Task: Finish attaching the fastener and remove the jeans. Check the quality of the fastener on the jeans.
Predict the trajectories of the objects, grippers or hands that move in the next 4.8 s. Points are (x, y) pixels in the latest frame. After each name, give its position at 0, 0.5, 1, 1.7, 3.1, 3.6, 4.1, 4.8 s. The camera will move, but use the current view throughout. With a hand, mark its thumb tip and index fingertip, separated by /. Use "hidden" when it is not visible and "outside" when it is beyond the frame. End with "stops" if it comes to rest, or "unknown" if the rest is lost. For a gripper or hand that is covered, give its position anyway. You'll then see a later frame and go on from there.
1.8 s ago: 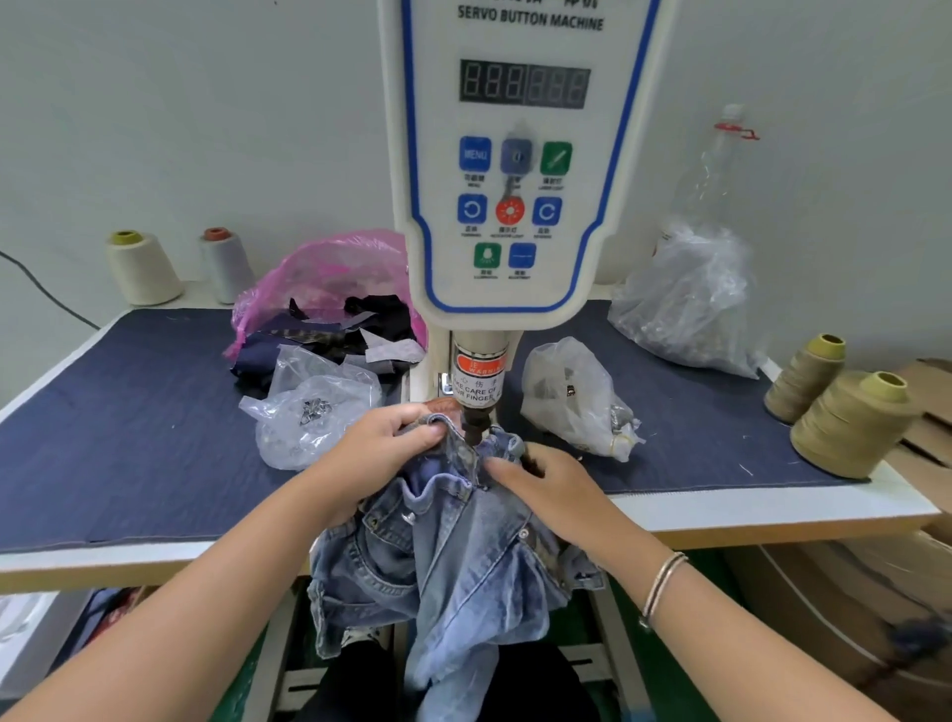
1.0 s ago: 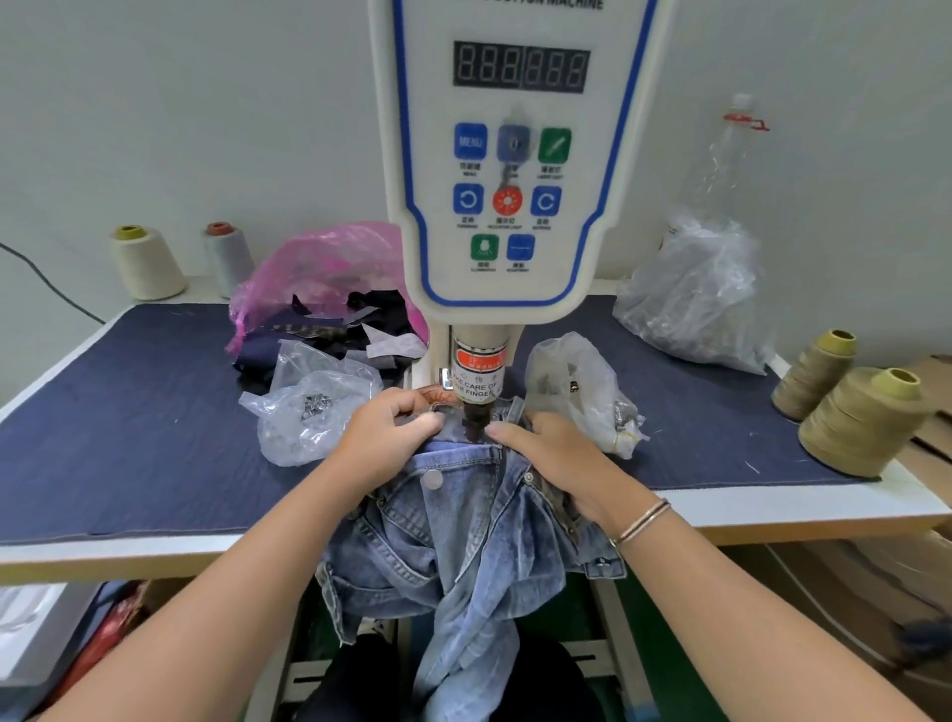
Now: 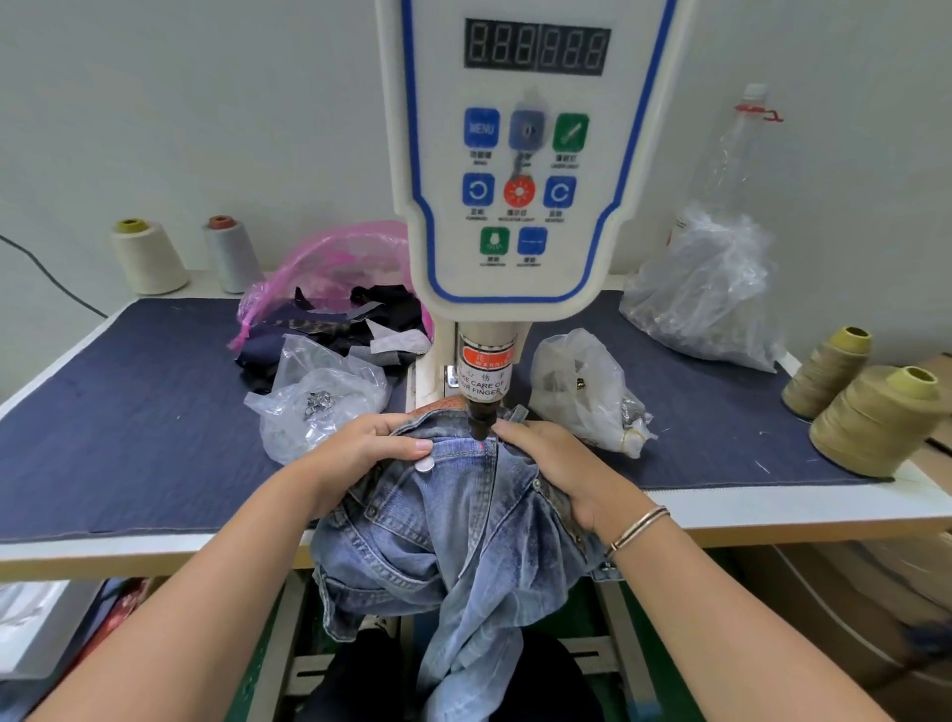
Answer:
light blue denim jeans: (464, 539) (461, 539) (460, 539) (460, 540) (459, 608) stops
left hand: (435, 450)/(456, 433) (429, 451)/(450, 434) (429, 452)/(451, 434) (433, 455)/(458, 431) (413, 504)/(418, 511) stops
right hand: (486, 424)/(475, 452) (481, 424)/(471, 453) (480, 424)/(468, 453) (485, 424)/(470, 455) (586, 378)/(582, 391) (570, 404)/(583, 400) (571, 376)/(575, 394) (473, 452)/(483, 459)

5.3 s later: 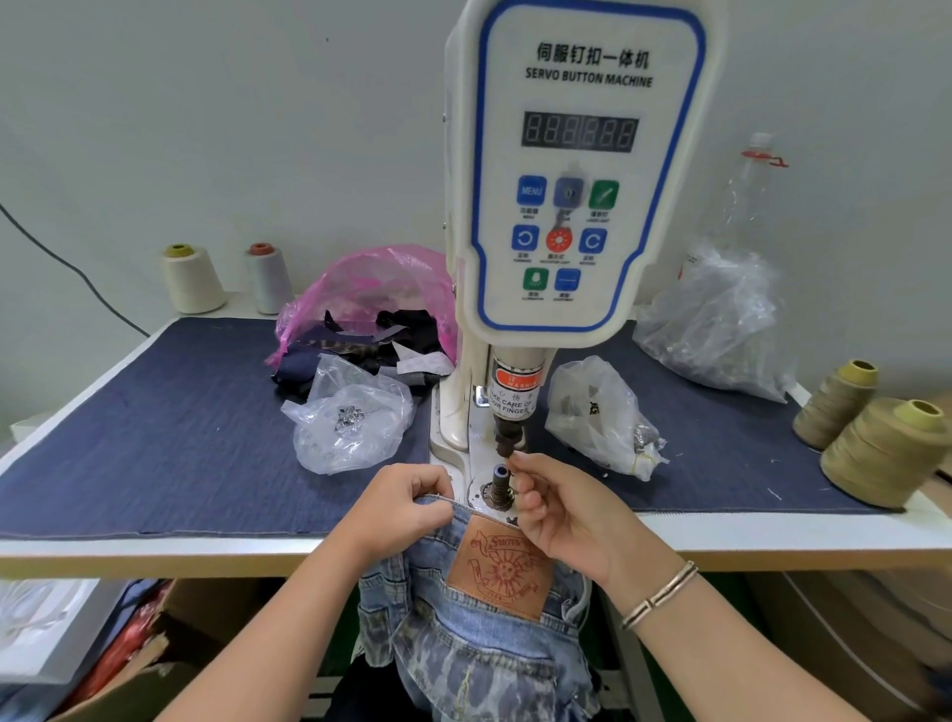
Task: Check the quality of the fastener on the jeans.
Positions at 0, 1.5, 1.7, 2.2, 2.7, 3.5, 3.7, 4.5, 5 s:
light blue denim jeans: (479, 618) (457, 643) (451, 640) (435, 629) (436, 634) (452, 626) (453, 626) (476, 631) (478, 635)
small metal rivet tack: hidden hidden hidden hidden hidden hidden (345, 390) (516, 450) (497, 464)
left hand: (441, 514)/(446, 521) (448, 478)/(425, 477) (449, 499)/(437, 495) (421, 500)/(432, 498) (433, 506)/(440, 511) (457, 508)/(432, 514) (454, 508)/(427, 514) (443, 516)/(444, 523) (442, 514)/(443, 522)
right hand: (505, 462)/(503, 467) (360, 433)/(345, 446) (357, 398)/(353, 411) (320, 417)/(324, 407) (329, 417)/(331, 408) (355, 404)/(348, 406) (360, 399)/(345, 392) (507, 457)/(503, 446) (494, 465)/(488, 460)

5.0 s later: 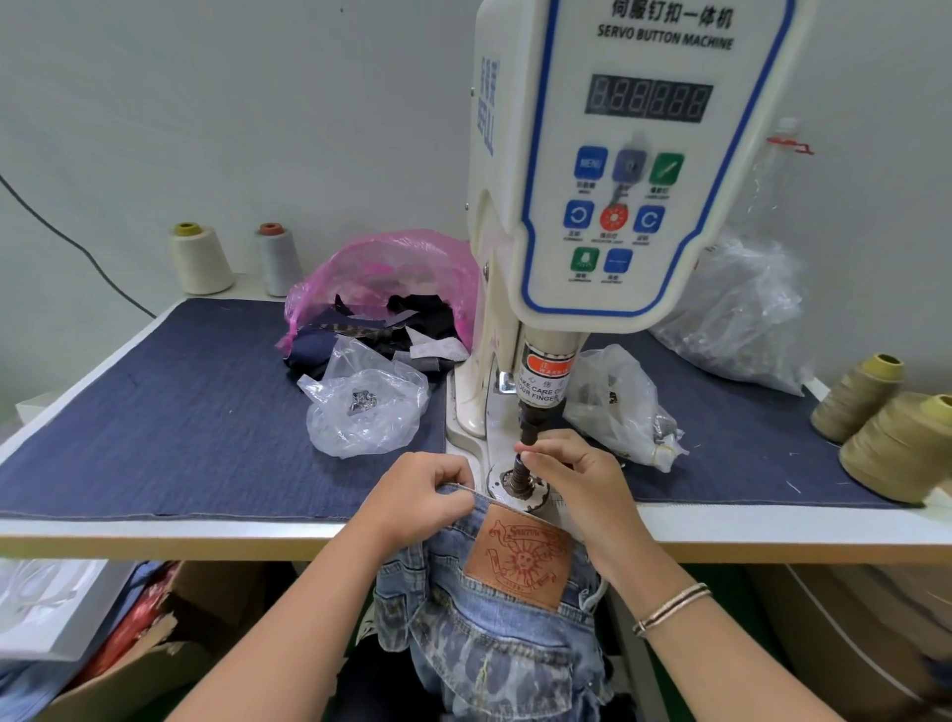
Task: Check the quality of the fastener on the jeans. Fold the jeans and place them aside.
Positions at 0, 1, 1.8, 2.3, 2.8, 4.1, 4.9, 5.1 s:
light blue denim jeans: (498, 622) (535, 602) (555, 617) (578, 628) (575, 626) (571, 641) (569, 636) (575, 634)
left hand: (461, 501)/(462, 510) (516, 479)/(520, 472) (542, 447)/(538, 463) (527, 513)/(532, 512) (531, 481)/(532, 499) (525, 518)/(533, 527) (518, 519)/(504, 531) (522, 514)/(502, 527)
right hand: (515, 453)/(510, 448) (563, 473)/(564, 479) (519, 572)/(500, 537) (566, 491)/(556, 496) (572, 478)/(608, 523) (531, 519)/(524, 519) (540, 512)/(530, 521) (547, 503)/(533, 509)

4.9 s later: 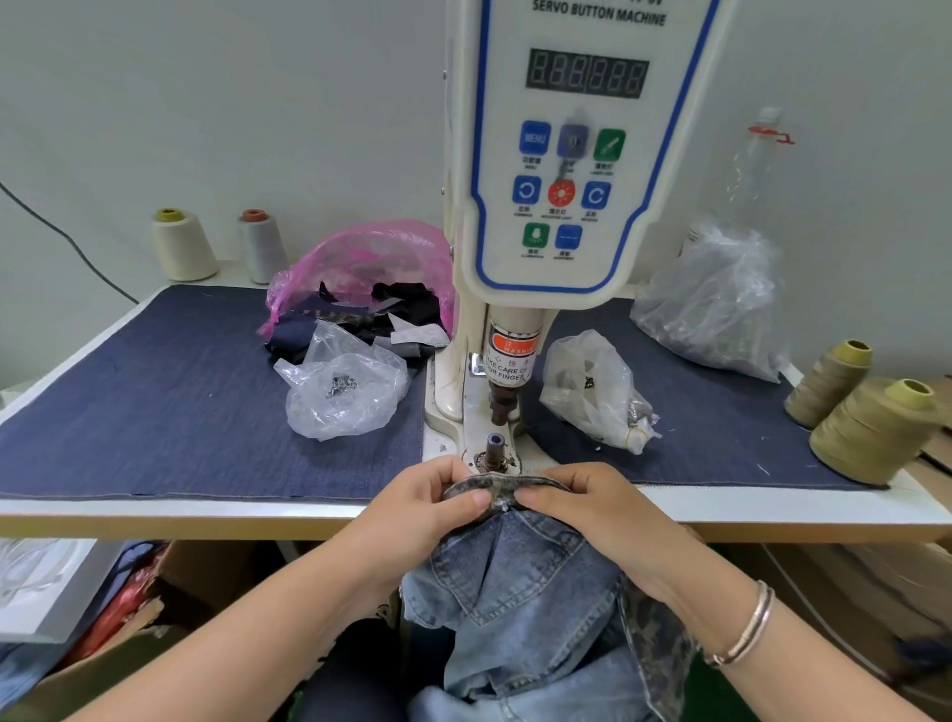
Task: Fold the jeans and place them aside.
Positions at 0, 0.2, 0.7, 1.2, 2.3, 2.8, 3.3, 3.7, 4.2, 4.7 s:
light blue denim jeans: (533, 607) (538, 605) (537, 582) (548, 588) (516, 538) (497, 540) (518, 560) (502, 563) (497, 559) (498, 540)
left hand: (488, 497)/(472, 508) (491, 492)/(470, 504) (479, 476)/(486, 475) (498, 468)/(505, 474) (484, 425)/(502, 432) (499, 474)/(500, 483) (496, 473)/(511, 473) (480, 452)/(482, 468) (487, 443)/(486, 459) (484, 410)/(486, 452)
right hand: (508, 489)/(500, 498) (515, 481)/(501, 486) (540, 448)/(509, 455) (534, 463)/(518, 437) (530, 494)/(508, 472) (517, 410)/(496, 409) (511, 470)/(492, 463) (486, 454)/(475, 442) (503, 437)/(488, 439) (501, 393)/(492, 408)

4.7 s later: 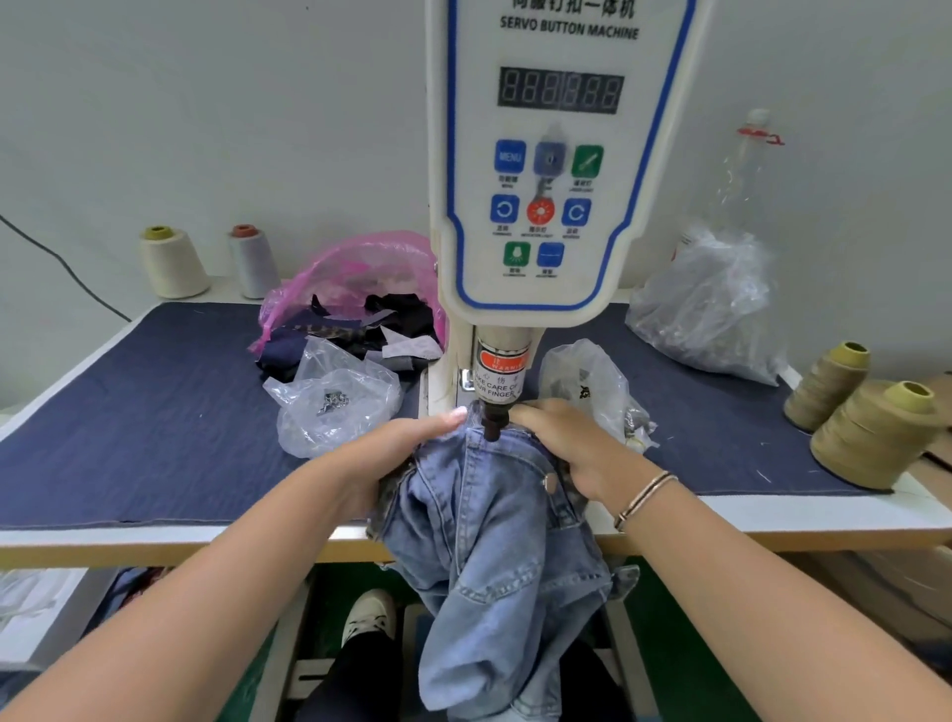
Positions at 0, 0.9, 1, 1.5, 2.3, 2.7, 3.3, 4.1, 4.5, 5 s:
light blue denim jeans: (494, 558) (497, 551) (496, 553) (494, 559) (491, 555) (494, 552) (486, 570) (460, 584) (456, 586) (456, 595)
small metal rivet cap: hidden hidden hidden hidden (489, 453) (486, 458) (466, 522) (430, 556) stops
left hand: (475, 426)/(480, 467) (466, 451)/(477, 433) (467, 454)/(477, 430) (462, 452)/(459, 421) (465, 454)/(460, 428) (466, 421)/(475, 413) (463, 451)/(452, 475) (427, 477)/(382, 489) stops
right hand: (493, 406)/(485, 422) (515, 464)/(499, 453) (518, 466)/(499, 452) (517, 459)/(502, 405) (516, 469)/(494, 416) (517, 434)/(498, 406) (506, 488)/(485, 455) (580, 397)/(586, 395) (583, 385)/(585, 403) (491, 452)/(498, 462)

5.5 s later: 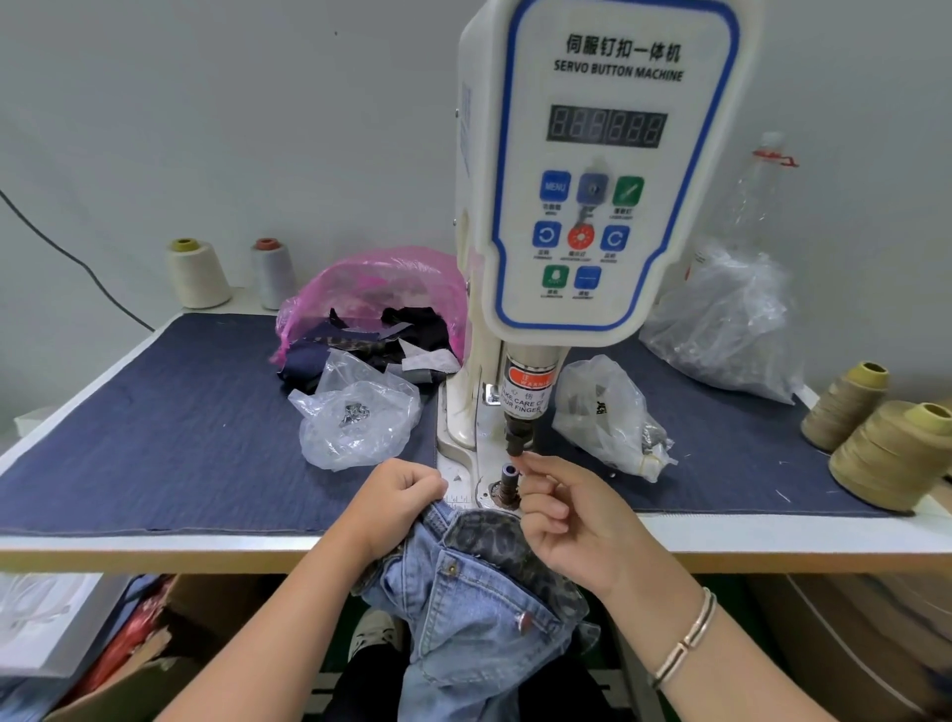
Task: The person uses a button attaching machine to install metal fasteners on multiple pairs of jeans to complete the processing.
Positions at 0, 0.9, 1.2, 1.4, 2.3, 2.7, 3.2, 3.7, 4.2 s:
light blue denim jeans: (476, 610) (459, 610) (441, 601) (447, 603) (469, 613) (468, 612) (457, 609) (448, 602) (465, 612)
small metal rivet cap: (451, 567) (458, 571) (454, 565) (457, 569) (455, 573) (455, 570) (433, 570) (414, 567) (394, 563)
left hand: (450, 486)/(407, 501) (440, 476)/(442, 488) (432, 476)/(446, 487) (442, 475)/(442, 490) (443, 486)/(406, 501) (444, 485)/(406, 501) (435, 470)/(401, 497) (417, 440)/(397, 479) (435, 446)/(417, 482)
right hand: (517, 463)/(510, 460) (373, 399)/(367, 405) (360, 406)/(358, 403) (353, 395)/(352, 400) (517, 463)/(518, 472) (510, 465)/(512, 475) (543, 560)/(546, 526) (498, 622)/(510, 576) (521, 554)/(480, 581)

